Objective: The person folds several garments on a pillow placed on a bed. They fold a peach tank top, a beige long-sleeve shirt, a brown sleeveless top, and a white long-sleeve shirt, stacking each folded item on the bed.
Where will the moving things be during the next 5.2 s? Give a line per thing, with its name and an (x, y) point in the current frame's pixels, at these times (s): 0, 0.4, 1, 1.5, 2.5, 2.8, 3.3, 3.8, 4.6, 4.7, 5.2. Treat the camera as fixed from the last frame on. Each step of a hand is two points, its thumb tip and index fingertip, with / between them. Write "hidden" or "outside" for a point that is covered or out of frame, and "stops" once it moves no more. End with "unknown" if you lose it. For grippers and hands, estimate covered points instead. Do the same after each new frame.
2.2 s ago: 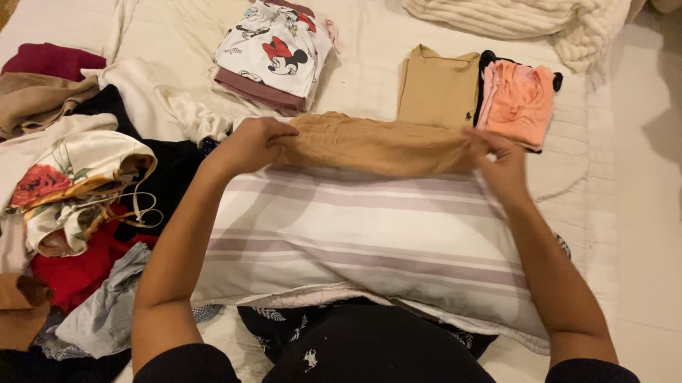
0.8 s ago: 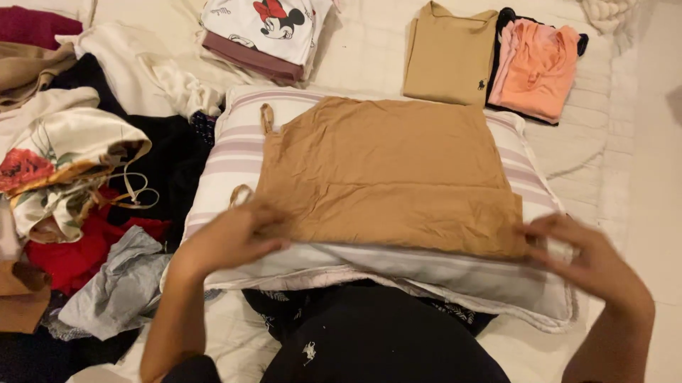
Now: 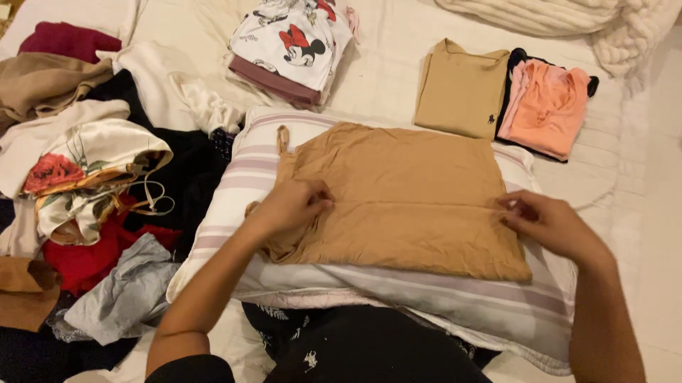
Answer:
tan-brown camisole top: (396, 200) (393, 196) (397, 210) (396, 209) (380, 199) (385, 202) (389, 203) (387, 204) stops
left hand: (331, 201)/(328, 200) (349, 122)/(346, 115) (321, 185)/(323, 182) (322, 200)/(321, 199) (273, 253)/(272, 215) (231, 235)/(236, 233) (268, 131)/(266, 135) (240, 147)/(239, 140) (215, 225)/(223, 220) (210, 225)/(218, 220) (412, 255)/(419, 250)
right hand: (503, 215)/(497, 204) (463, 140)/(471, 133) (512, 202)/(493, 199) (506, 210)/(506, 207) (416, 221)/(426, 186) (332, 253)/(317, 212) (324, 217)/(317, 180) (301, 226)/(305, 182) (428, 229)/(442, 193) (437, 229)/(453, 191) (482, 227)/(509, 206)

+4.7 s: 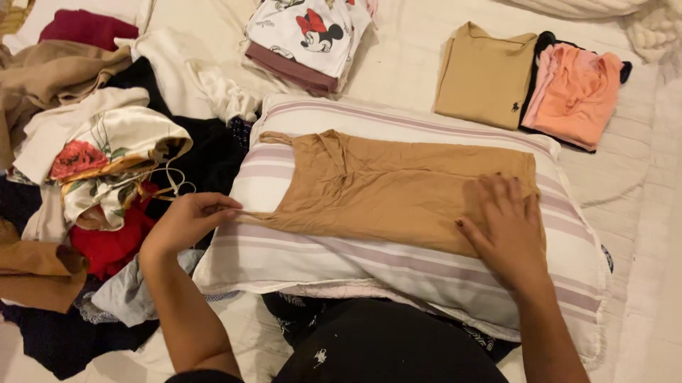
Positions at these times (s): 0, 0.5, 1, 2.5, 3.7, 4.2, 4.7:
tan-brown camisole top: (407, 191) (401, 191) (419, 194) (450, 192) (462, 196) (431, 143) (420, 177)
left hand: (234, 212)/(241, 207) (440, 245)/(447, 241) (310, 250)/(320, 234) (525, 217)/(526, 182) (457, 157)/(443, 159) (396, 129)/(394, 119) (372, 195)/(375, 192)
right hand: (463, 220)/(480, 181) (511, 219)/(540, 197) (322, 237)/(300, 205) (516, 230)/(500, 209) (474, 247)/(481, 236) (488, 152)/(487, 143) (458, 218)/(485, 164)

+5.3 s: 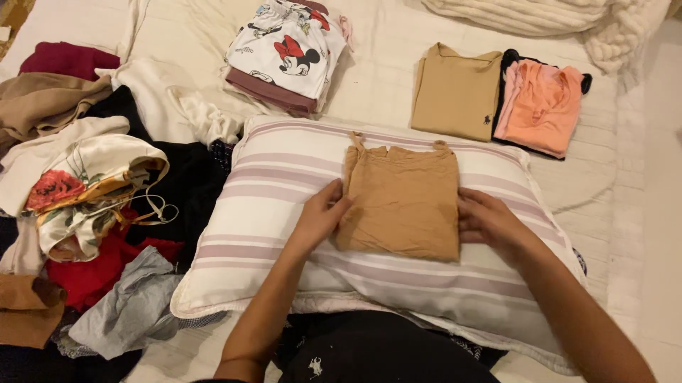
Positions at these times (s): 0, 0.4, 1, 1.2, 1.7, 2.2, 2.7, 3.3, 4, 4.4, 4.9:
tan-brown camisole top: (401, 202) (404, 196) (598, 60) (545, 106) (546, 101) (552, 93) (539, 101) stops
cream-white T-shirt: (48, 141) (48, 141) (48, 141) (48, 141) (48, 141) (48, 141) (48, 141) (48, 141) (48, 141) (48, 141) (66, 155)
floral satin camisole: (91, 186) (91, 186) (91, 186) (91, 186) (91, 186) (91, 186) (91, 186) (91, 186) (91, 186) (96, 173) (116, 192)
left hand: (355, 195)/(342, 183) (379, 174)/(359, 164) (572, 41)/(560, 21) (522, 97)/(507, 89) (515, 114)/(505, 100) (524, 112)/(524, 93) (525, 136)/(527, 115) (292, 198)/(274, 172) (205, 218)/(194, 205) (94, 196)/(42, 193) (130, 218)/(110, 201)
right hand: (456, 201)/(456, 193) (442, 189)/(437, 181) (636, 59)/(639, 57) (579, 106)/(582, 115) (572, 139)/(580, 131) (561, 112)/(576, 88) (528, 115)/(544, 90) (311, 151)/(303, 116) (228, 197)/(216, 182) (122, 181)/(101, 161) (98, 140)/(78, 130)

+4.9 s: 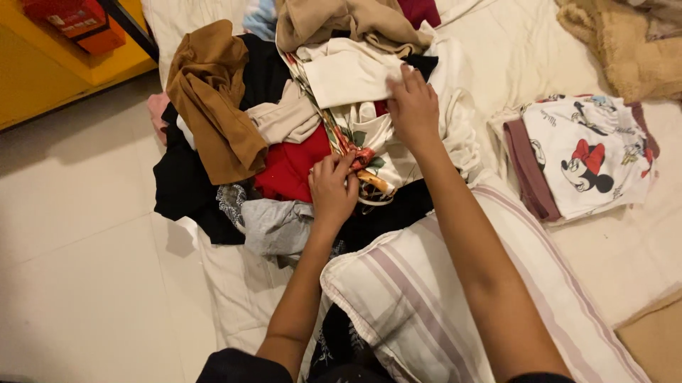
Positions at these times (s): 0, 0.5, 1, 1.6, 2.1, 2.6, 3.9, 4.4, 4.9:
cream-white T-shirt: (352, 77) (402, 150) outside outside outside outside outside outside outside
floral satin camisole: (364, 149) (331, 150) (365, 137) stops
left hand: (352, 176)/(355, 152) (392, 207)/(365, 161) (515, 337)/(548, 307) (619, 362)/(630, 342) (620, 225)/(610, 225) (650, 270)/(645, 273) (556, 267)/(551, 252) (613, 267)/(624, 267) (673, 286)/outside
right hand: (390, 97)/(389, 78) (427, 238)/(425, 225) outside outside outside outside outside outside outside

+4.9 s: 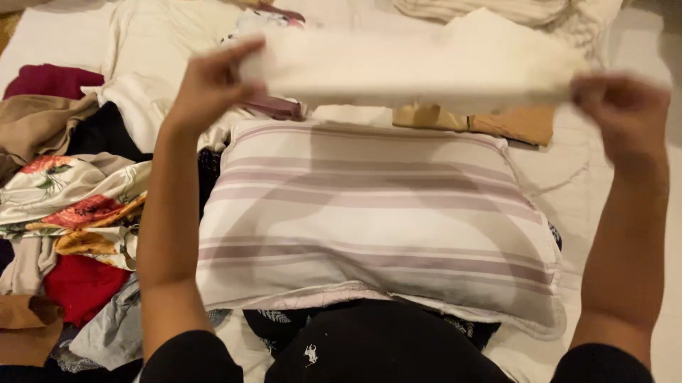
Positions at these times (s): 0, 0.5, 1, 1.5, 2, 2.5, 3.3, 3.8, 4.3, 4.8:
cream-white T-shirt: (416, 64) (391, 174) (386, 188) (385, 187) (391, 180) (387, 181) (382, 177) (394, 176) (396, 177) (401, 191)
left hand: (265, 92)/(261, 50) (273, 198)/(284, 181) (259, 218)/(269, 196) (394, 171)/(389, 170) (343, 197)/(333, 193) (277, 167)/(273, 165) (273, 167)/(270, 158) (285, 192)/(270, 193) (278, 189)/(273, 188) (379, 187)/(373, 179)
right hand: (576, 87)/(577, 86) (507, 220)/(511, 198) (523, 262)/(513, 225) (454, 169)/(462, 170) (478, 165)/(485, 170) (452, 158)/(451, 150) (416, 152)/(419, 146) (475, 164)/(493, 167) (505, 218)/(516, 216) (488, 198)/(494, 197)

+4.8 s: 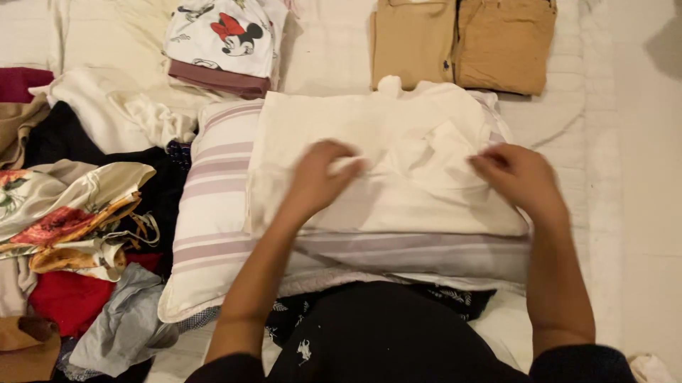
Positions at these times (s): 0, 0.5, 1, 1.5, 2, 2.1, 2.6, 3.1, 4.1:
left hand: (358, 165)/(351, 156) (390, 163)/(386, 148) (379, 194)/(393, 187) (379, 209)/(389, 196) (289, 184)/(286, 177) (281, 177)/(279, 171) (275, 243)/(302, 203) (262, 241)/(291, 232) (370, 92)/(367, 92)
right hand: (477, 162)/(484, 160) (476, 160)/(476, 142) (494, 188)/(480, 191) (486, 181)/(480, 168) (482, 183)/(494, 173) (485, 178)/(496, 169) (487, 237)/(461, 195) (521, 232)/(476, 209) (484, 103)/(487, 96)

